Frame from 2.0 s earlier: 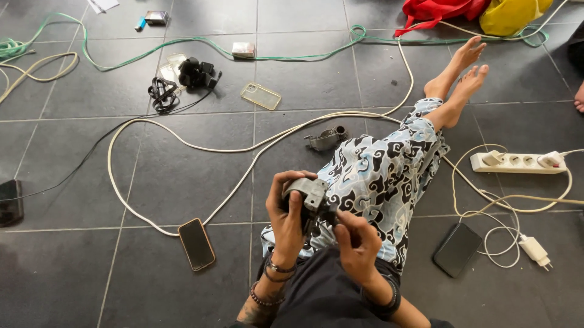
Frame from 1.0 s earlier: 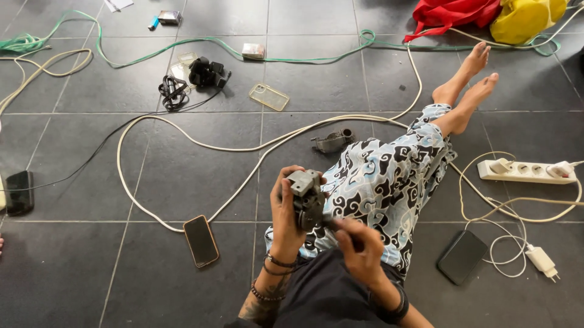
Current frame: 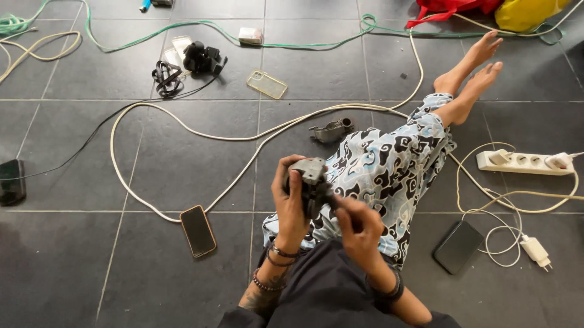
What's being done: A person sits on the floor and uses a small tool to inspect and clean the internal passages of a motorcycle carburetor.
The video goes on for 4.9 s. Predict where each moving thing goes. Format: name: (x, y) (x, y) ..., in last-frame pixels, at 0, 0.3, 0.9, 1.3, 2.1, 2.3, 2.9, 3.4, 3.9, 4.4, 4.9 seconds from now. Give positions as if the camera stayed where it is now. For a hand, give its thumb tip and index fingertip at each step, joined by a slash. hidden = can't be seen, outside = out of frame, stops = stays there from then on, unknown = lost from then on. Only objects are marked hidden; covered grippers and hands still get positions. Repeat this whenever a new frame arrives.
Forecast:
grey metal carburetor body: (310, 182) (311, 187) (309, 190) (309, 190) (297, 190) (308, 193) (304, 188) (310, 195) (316, 206) (302, 201) (315, 205)
small black cleaning brush: (334, 202) (339, 199) (328, 222) (323, 229) (312, 232) (335, 208) (320, 226) (334, 217) (340, 221) (328, 231) (333, 229)
left hand: (291, 172)/(303, 161) (301, 176)/(303, 162) (302, 181)/(308, 166) (287, 174)/(305, 162) (270, 173)/(292, 162) (277, 177)/(301, 166) (282, 178)/(301, 163) (286, 182)/(307, 169) (290, 192)/(313, 180) (275, 187)/(299, 175) (292, 192)/(310, 179)
right hand: (336, 211)/(335, 201) (342, 212)/(344, 200) (332, 231)/(332, 220) (328, 235)/(326, 224) (318, 234)/(316, 228) (333, 216)/(333, 208) (327, 235)/(325, 224) (337, 228)/(339, 221) (344, 227)/(341, 218) (344, 234)/(334, 227) (335, 240)/(334, 231)

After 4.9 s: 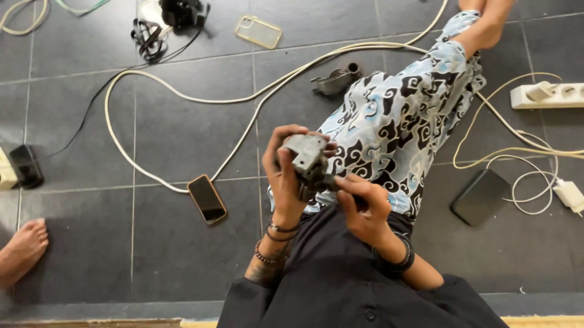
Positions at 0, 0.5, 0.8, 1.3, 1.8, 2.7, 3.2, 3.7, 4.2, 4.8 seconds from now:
grey metal carburetor body: (306, 162) (313, 157) (308, 158) (311, 165) (323, 168) (333, 164) (327, 172) (324, 167) (310, 167) (310, 161)
small black cleaning brush: (334, 183) (336, 188) (361, 192) (354, 178) (366, 182) (382, 188) (363, 199) (360, 196) (344, 198) (352, 171)
left hand: (275, 150)/(301, 132) (280, 139)/(310, 124) (271, 136)/(306, 126) (283, 154)/(316, 136) (302, 162)/(328, 142) (356, 209)/(340, 123) (344, 201)/(329, 143) (340, 192)/(328, 141) (323, 187)/(313, 142) (323, 179)/(306, 139)
right hand: (337, 194)/(336, 184) (341, 198)/(340, 188) (363, 198)/(362, 183) (357, 180)/(359, 172) (365, 194)/(366, 171) (383, 208)/(402, 187) (366, 217)/(376, 202) (364, 215)/(371, 199) (351, 215)/(357, 197) (357, 192)/(362, 173)

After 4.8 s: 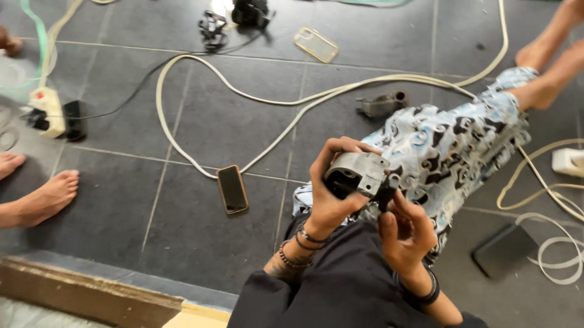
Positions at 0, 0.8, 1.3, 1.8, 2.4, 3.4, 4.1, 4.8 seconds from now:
grey metal carburetor body: (356, 177) (357, 179) (347, 157) (350, 165) (351, 164) (357, 177) (363, 174) (362, 185)
small black cleaning brush: (386, 194) (392, 174) (361, 208) (370, 203) (368, 206) (371, 204) (384, 199) (370, 203)
left hand: (366, 197)/(357, 155) (371, 201)/(362, 158) (371, 180)/(354, 139) (374, 182)/(354, 144) (379, 182)/(357, 146) (374, 194)/(355, 155) (391, 192)/(364, 157) (388, 196)/(362, 165)
right hand: (387, 216)/(396, 198) (386, 198)/(397, 178) (367, 226)/(374, 208) (377, 218)/(382, 200) (375, 222)/(380, 209) (377, 216)/(379, 202) (390, 212)/(393, 198) (380, 220)/(386, 205)

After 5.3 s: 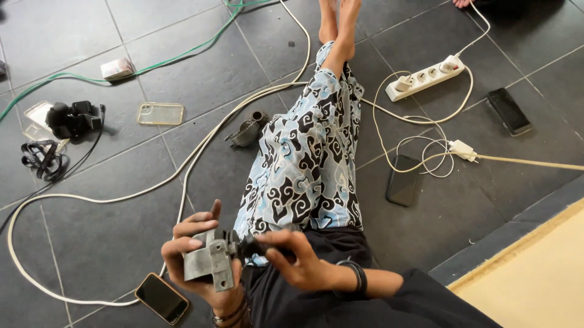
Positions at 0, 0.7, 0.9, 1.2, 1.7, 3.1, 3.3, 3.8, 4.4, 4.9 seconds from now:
grey metal carburetor body: (211, 259) (203, 261) (213, 260) (204, 264) (200, 261) (203, 267) (206, 268) (207, 281) (204, 278) (209, 282)
small black cleaning brush: (251, 246) (246, 258) (250, 241) (243, 247) (244, 267) (245, 274) (245, 245) (250, 251) (247, 256) (250, 246)
left hand: (237, 259)/(197, 243) (223, 263)/(183, 247) (239, 263)/(198, 247) (223, 265)/(183, 250) (220, 262)/(179, 246) (221, 269)/(183, 251) (229, 272)/(189, 254) (234, 289)/(189, 268) (225, 288)/(186, 264) (234, 294)/(195, 267)
right hand: (268, 258)/(262, 240) (261, 263)/(253, 253) (263, 251)/(259, 237) (258, 257)/(251, 246) (260, 270)/(252, 262) (262, 276)/(254, 268) (259, 256)/(252, 244) (263, 261)/(258, 250) (261, 266)/(256, 256) (262, 254)/(257, 245)

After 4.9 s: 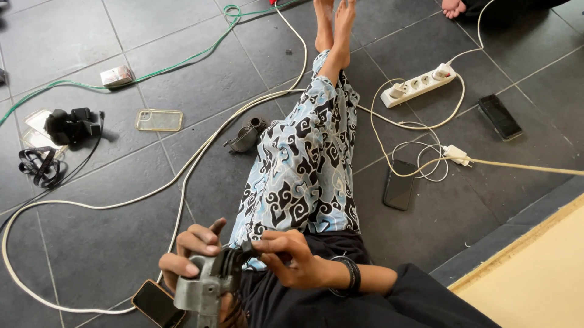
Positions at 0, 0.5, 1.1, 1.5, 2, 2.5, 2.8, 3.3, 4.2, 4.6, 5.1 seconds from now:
grey metal carburetor body: (206, 285) (209, 285) (207, 278) (206, 275) (203, 259) (203, 255) (204, 257) (204, 260) (212, 252) (200, 264) (204, 215)
small black cleaning brush: (247, 250) (249, 247) (251, 272) (250, 267) (242, 280) (244, 279) (244, 276) (244, 275) (255, 278) (264, 245) (272, 223)
left hand: (231, 298)/(193, 270) (236, 295)/(200, 268) (231, 285)/(195, 260) (232, 279)/(194, 257) (223, 263)/(189, 240) (220, 260)/(188, 237) (226, 259)/(189, 239) (223, 263)/(189, 240) (240, 256)/(206, 236) (200, 270)/(186, 234) (183, 230)/(183, 192)
right hand: (259, 258)/(254, 249) (259, 258)/(256, 247) (261, 277)/(256, 267) (261, 273)/(258, 264) (256, 280)/(252, 278) (257, 281)/(250, 281) (258, 279)/(250, 278) (258, 278)/(250, 277) (263, 278)/(256, 282) (271, 251)/(272, 240) (289, 229)/(280, 221)

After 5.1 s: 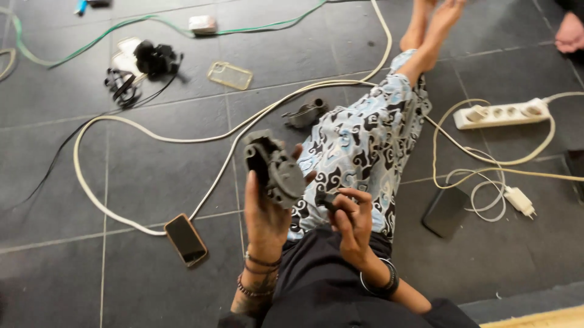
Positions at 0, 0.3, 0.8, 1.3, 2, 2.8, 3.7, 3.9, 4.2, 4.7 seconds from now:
grey metal carburetor body: (273, 169) (284, 183) (289, 163) (281, 172) (292, 187) (288, 196) (296, 204) (305, 203) (315, 204) (275, 194)
small black cleaning brush: (327, 200) (333, 201) (330, 204) (331, 206) (365, 188) (358, 210) (344, 196) (353, 197) (378, 199) (350, 192)
left hand: (252, 176)/(261, 143) (241, 172)/(282, 144) (257, 167)/(287, 140) (247, 170)/(285, 139) (259, 195)/(297, 163) (277, 232)/(294, 160) (282, 229)/(312, 173) (284, 223)/(321, 172) (310, 220)/(335, 176) (274, 220)/(270, 163)
right hand: (342, 210)/(335, 200) (345, 211)/(346, 193) (341, 212)/(339, 198) (340, 215)/(338, 198) (322, 212)/(344, 178) (319, 205)/(327, 197) (322, 217)/(319, 196) (335, 208)/(323, 198) (355, 208)/(336, 205) (359, 200)/(352, 182)

